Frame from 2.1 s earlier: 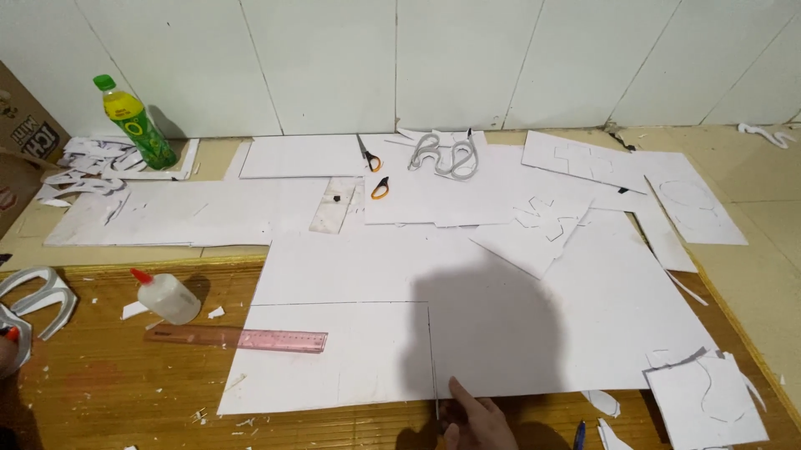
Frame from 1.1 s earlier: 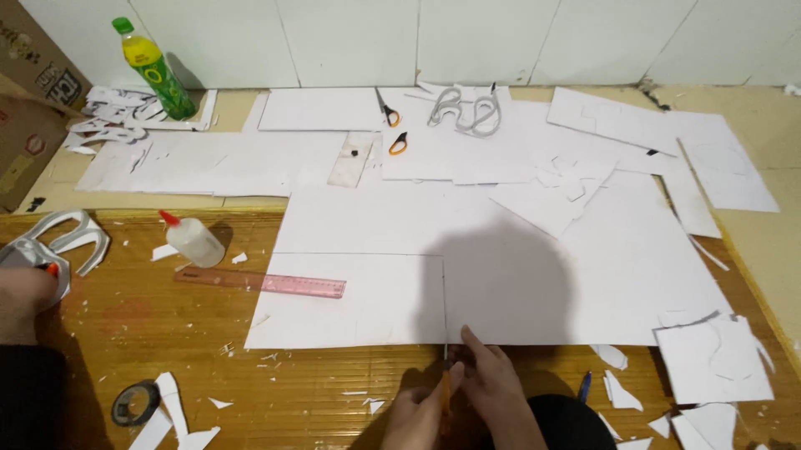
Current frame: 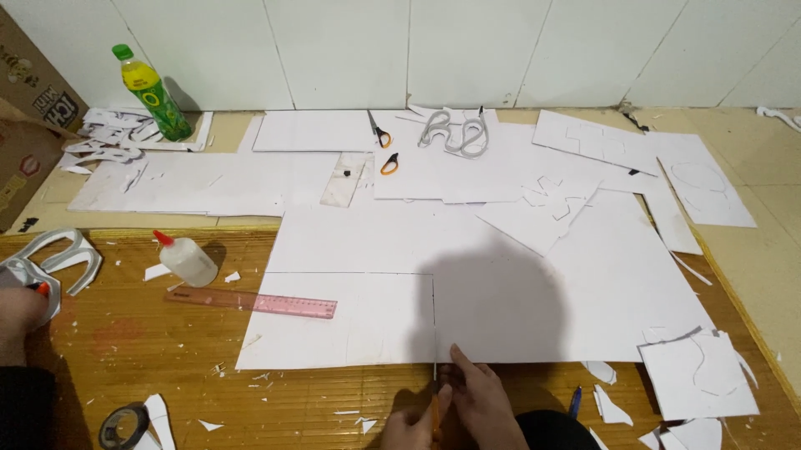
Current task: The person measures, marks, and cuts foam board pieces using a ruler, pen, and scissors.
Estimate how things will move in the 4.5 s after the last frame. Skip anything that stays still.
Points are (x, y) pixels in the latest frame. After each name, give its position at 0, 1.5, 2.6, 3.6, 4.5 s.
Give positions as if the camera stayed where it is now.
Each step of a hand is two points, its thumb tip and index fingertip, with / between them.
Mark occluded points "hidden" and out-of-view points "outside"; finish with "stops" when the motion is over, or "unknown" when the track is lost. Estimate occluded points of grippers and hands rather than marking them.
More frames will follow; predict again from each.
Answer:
orange-handled scissors: (437, 386) (437, 383) (439, 382) (437, 374) (437, 368)
left hand: (446, 390)/(446, 426) (448, 396)/(431, 431) (450, 390)/(433, 423) (454, 375)/(435, 408) (455, 364)/(437, 404)

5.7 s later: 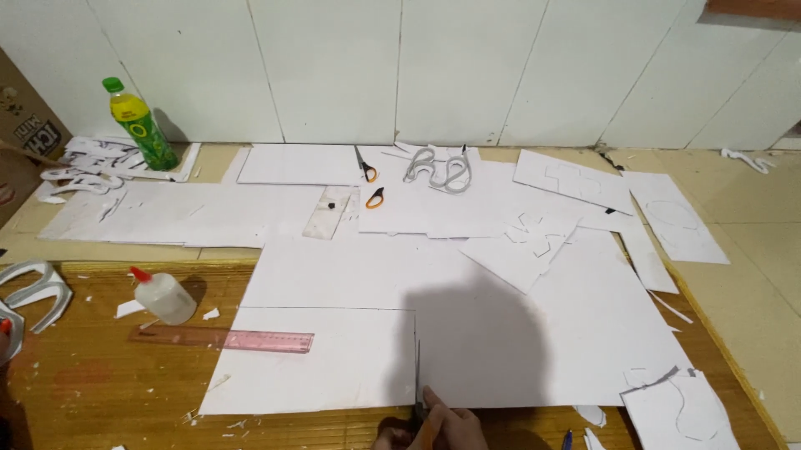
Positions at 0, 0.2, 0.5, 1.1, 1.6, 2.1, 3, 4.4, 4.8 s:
orange-handled scissors: (419, 404) (420, 401) (423, 397) (422, 404) (421, 399) (422, 401) (420, 399) (415, 384) (415, 387)
left hand: (437, 403)/(423, 431) (433, 403)/(425, 425) (438, 405)/(422, 422) (438, 418)/(418, 429) (432, 403)/(421, 436) (436, 408)/(418, 439) (435, 409)/(419, 440) (432, 378)/(419, 409) (433, 385)/(421, 409)

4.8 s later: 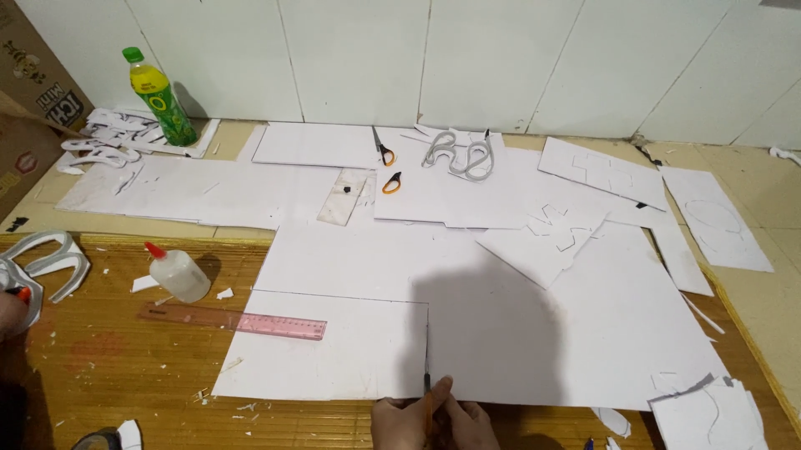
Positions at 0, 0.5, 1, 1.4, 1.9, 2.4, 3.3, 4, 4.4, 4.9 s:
orange-handled scissors: (427, 382) (427, 379) (434, 375) (427, 381) (430, 382) (430, 371) (429, 365) (428, 359) (431, 363) (430, 353)
left hand: (446, 382)/(432, 405) (447, 377)/(436, 405) (442, 393)/(431, 398) (435, 396)/(427, 401) (435, 398)/(429, 402) (435, 377)/(417, 402) (436, 373)/(424, 396) (437, 363)/(431, 384) (436, 372)/(432, 383) (443, 363)/(435, 370)

